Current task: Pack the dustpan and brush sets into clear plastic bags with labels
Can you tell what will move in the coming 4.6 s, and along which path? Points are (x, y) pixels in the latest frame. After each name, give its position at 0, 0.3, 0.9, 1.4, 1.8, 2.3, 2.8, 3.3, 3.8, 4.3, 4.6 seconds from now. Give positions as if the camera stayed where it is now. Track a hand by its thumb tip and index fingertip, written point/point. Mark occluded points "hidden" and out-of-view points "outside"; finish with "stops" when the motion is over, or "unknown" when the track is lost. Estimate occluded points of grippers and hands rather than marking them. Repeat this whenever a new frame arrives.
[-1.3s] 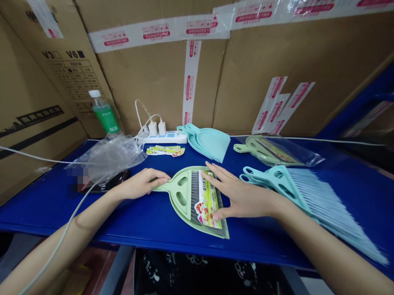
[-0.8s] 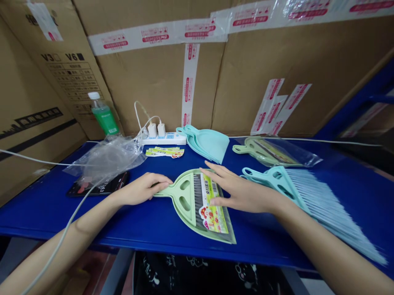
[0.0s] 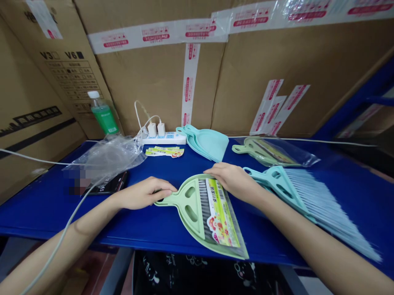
stack of teal brushes: (297, 194) (297, 194) (297, 194) (297, 194) (297, 194) (297, 194) (289, 198) (289, 198) (290, 195) (297, 190) (297, 190)
left hand: (174, 194)/(179, 199) (174, 194)/(180, 199) (174, 194)/(180, 199) (173, 194)/(180, 199) (173, 192)/(179, 197) (172, 189)/(179, 195) (172, 189)/(178, 196) (172, 189)/(178, 196) (172, 189)/(178, 197) (175, 191)/(180, 198) (161, 170)/(165, 174)
right hand: (213, 173)/(203, 177) (213, 173)/(204, 178) (215, 174)/(205, 178) (213, 173)/(204, 178) (212, 171)/(208, 178) (233, 183)/(222, 160) (244, 176)/(229, 172) (252, 179)/(231, 167) (236, 176)/(228, 165) (209, 173)/(200, 173) (210, 171)/(208, 180)

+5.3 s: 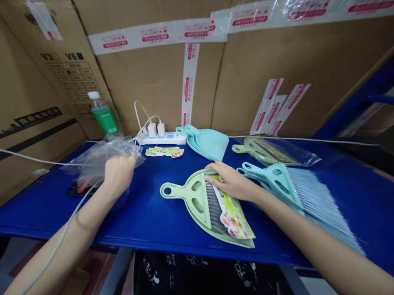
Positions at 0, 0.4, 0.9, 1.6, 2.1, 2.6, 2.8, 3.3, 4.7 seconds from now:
green dustpan and brush set: (208, 205) (206, 205) (211, 201) (208, 198) (209, 201) (205, 197) (207, 196) (203, 194) (199, 202)
colorful paper label: (230, 209) (224, 207) (234, 204) (229, 203) (231, 204) (226, 201) (228, 200) (222, 199) (218, 206)
clear plastic bag: (105, 158) (120, 157) (137, 163) (144, 181) (148, 173) (155, 179) (159, 181) (165, 186) (172, 202)
pile of clear plastic bags: (98, 161) (109, 158) (113, 160) stops
left hand: (128, 162)/(132, 160) (143, 172)/(151, 170) (147, 197)/(160, 203) (166, 196)/(178, 192) (156, 180)/(165, 181) (169, 196)/(176, 196) (168, 193)/(176, 198) (173, 199)/(178, 205) (160, 176)/(159, 181)
right hand: (204, 177)/(203, 175) (209, 167)/(211, 177) (216, 165)/(217, 174) (220, 162)/(222, 171) (222, 167)/(225, 177) (220, 165)/(220, 176) (223, 164)/(222, 174) (220, 164)/(218, 173) (212, 169)/(209, 177)

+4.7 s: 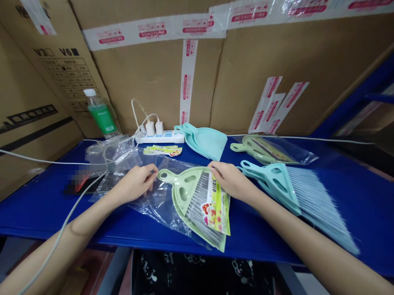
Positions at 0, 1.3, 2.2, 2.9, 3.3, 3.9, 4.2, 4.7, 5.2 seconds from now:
green dustpan and brush set: (197, 201) (198, 200) (198, 202) (192, 198) (188, 193) (184, 188) (184, 189) stops
colorful paper label: (215, 204) (213, 204) (214, 206) (206, 202) (202, 195) (197, 188) (197, 189) (195, 193) (196, 194)
clear plastic bag: (169, 201) (172, 202) (173, 204) (176, 201) (177, 197) (184, 193) (184, 194) (186, 198) (188, 199)
left hand: (157, 174)/(157, 180) (159, 173)/(152, 184) (157, 177)/(153, 186) (151, 175)/(146, 185) (147, 174)/(143, 185) (144, 171)/(140, 182) (144, 170)/(139, 180) (144, 167)/(141, 174) (144, 168)/(147, 164)
right hand: (210, 167)/(207, 175) (210, 165)/(207, 174) (208, 166)/(205, 175) (211, 164)/(206, 168) (211, 173)/(205, 165) (214, 169)/(208, 161) (214, 174)/(204, 160) (221, 181)/(206, 166) (215, 171)/(201, 168)

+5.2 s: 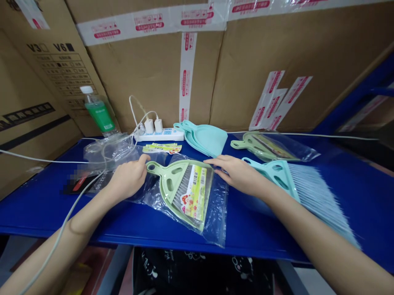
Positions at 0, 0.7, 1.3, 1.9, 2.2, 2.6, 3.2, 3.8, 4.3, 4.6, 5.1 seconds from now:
green dustpan and brush set: (183, 189) (190, 189) (196, 190) (195, 190) (195, 189) (192, 189) (191, 188) stops
colorful paper label: (196, 192) (198, 196) (201, 198) (201, 198) (201, 197) (197, 197) (193, 197) (192, 197) (194, 195) stops
clear plastic bag: (188, 197) (197, 202) (200, 203) (200, 203) (200, 203) (198, 203) (195, 202) (195, 202) (194, 200) stops
pile of clear plastic bags: (109, 153) (109, 153) (109, 153) (106, 156) (99, 160) (92, 156) (95, 157) (108, 148) stops
left hand: (143, 167)/(146, 162) (142, 203)/(150, 204) (133, 181)/(141, 191) (129, 178)/(141, 178) (125, 176)/(130, 181) (116, 167)/(118, 172) (113, 162)/(114, 167) (165, 188)/(171, 182) (172, 211)/(179, 201) (170, 207)/(173, 203) (172, 205)/(171, 202)
right hand: (215, 169)/(201, 166) (230, 179)/(226, 181) (240, 186)/(236, 187) (239, 187)/(236, 186) (239, 187)/(236, 187) (242, 191)/(236, 190) (245, 199)/(237, 199) (227, 205)/(234, 204) (226, 203)/(234, 206) (229, 205)/(235, 208) (230, 208)/(235, 211)

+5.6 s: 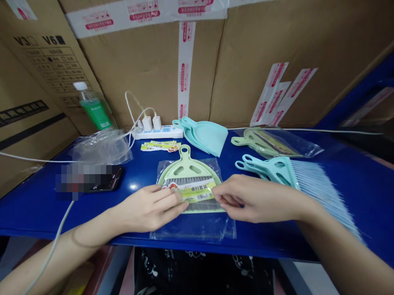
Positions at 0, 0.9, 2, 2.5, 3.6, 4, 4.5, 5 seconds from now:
clear plastic bag: (193, 198) (193, 198) (197, 195) (196, 194) (196, 191) (197, 187) stops
left hand: (173, 205)/(186, 205) (168, 206)/(189, 206) (169, 202)/(175, 206) (168, 204)/(175, 208) (170, 206)/(172, 210) (173, 194)/(174, 200) (173, 191)/(172, 197) (172, 189)/(171, 196)
right hand: (229, 207)/(235, 212) (216, 196)/(227, 196) (216, 179)/(216, 179) (214, 209)/(221, 213) (214, 207)/(213, 212) (211, 223)/(217, 215) (219, 197)/(217, 207) (220, 188)/(214, 190)

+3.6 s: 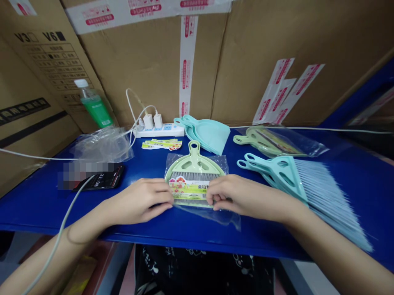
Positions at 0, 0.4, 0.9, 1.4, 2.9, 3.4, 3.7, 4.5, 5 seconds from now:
clear plastic bag: (196, 189) (198, 186) (197, 184) (197, 184) (195, 181) stops
left hand: (170, 204)/(172, 209) (174, 193)/(174, 199) (174, 189)/(173, 195) (172, 188)/(172, 194) (168, 185)/(183, 187) (170, 187)/(193, 186) (170, 187)/(184, 187) (165, 183)/(163, 191) (169, 184)/(168, 188)
right hand: (214, 206)/(214, 211) (211, 222)/(218, 214) (220, 196)/(218, 206) (221, 187)/(215, 189) (226, 187)/(209, 184) (213, 190)/(194, 190) (226, 188)/(212, 195) (228, 187)/(233, 197) (221, 184)/(224, 192)

